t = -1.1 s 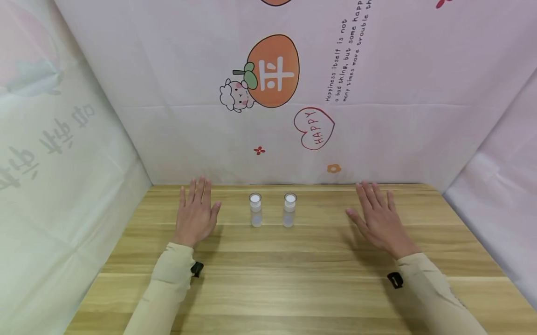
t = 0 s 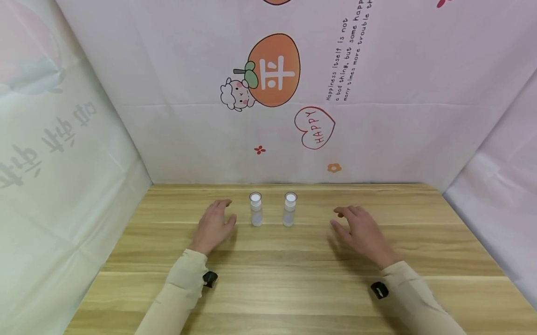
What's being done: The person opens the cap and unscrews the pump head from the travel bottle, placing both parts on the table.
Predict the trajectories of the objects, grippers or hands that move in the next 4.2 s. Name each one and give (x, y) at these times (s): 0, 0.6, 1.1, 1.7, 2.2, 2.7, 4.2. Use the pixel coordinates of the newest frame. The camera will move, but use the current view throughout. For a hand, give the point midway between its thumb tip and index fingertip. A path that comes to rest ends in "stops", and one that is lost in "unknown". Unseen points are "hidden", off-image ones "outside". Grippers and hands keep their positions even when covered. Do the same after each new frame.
clear travel bottle body: (256, 217) (256, 217) (256, 217) (257, 214) (259, 215) (261, 221) (276, 229)
clear plastic cap: (255, 199) (255, 199) (255, 199) (255, 199) (261, 203) (274, 211) (296, 228)
white pump head: (255, 202) (255, 202) (255, 202) (255, 202) (261, 205) (272, 213) (293, 228)
left hand: (238, 208) (252, 211) (260, 212) (264, 211) (267, 212) (273, 219) (286, 230)
right hand: (339, 217) (326, 225) (318, 229) (309, 233) (305, 233) (301, 229) (298, 229)

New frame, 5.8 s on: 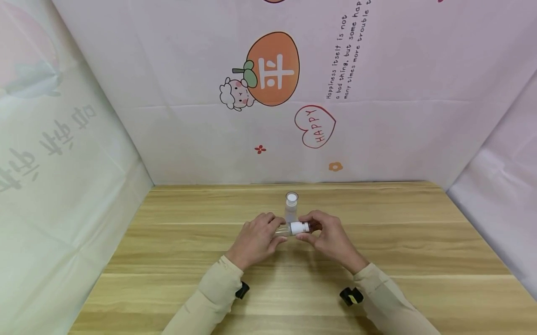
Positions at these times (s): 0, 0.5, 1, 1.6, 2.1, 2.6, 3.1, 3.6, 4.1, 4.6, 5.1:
clear plastic cap: (302, 227) (302, 226) (303, 226) (304, 228) (305, 225) (308, 227) (311, 225) (321, 222) (332, 216) (341, 213) (343, 213)
right hand: (303, 230) (303, 229) (303, 229) (304, 230) (303, 228) (304, 229) (306, 227) (319, 221) (332, 216) (342, 212) (346, 209)

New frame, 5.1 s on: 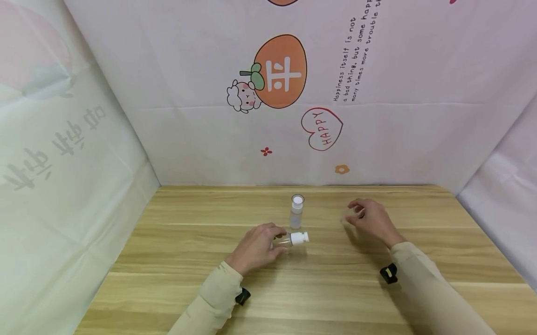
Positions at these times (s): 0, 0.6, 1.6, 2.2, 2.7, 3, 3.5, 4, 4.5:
right hand: (353, 212) (354, 213) (354, 215) (353, 215) (352, 214) (352, 211) (344, 215) (331, 225) (320, 234)

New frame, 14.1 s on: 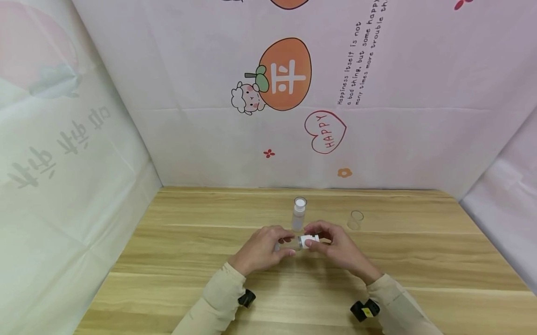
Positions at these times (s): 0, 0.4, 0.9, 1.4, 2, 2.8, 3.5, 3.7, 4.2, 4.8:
white pump head: (310, 241) (310, 240) (310, 239) (311, 240) (317, 238) (317, 226) (314, 223) stops
left hand: (301, 245) (301, 244) (301, 244) (301, 245) (298, 246) (294, 246) (292, 245) stops
right hand: (309, 238) (311, 240) (311, 243) (310, 242) (315, 237) (318, 225) (317, 223) stops

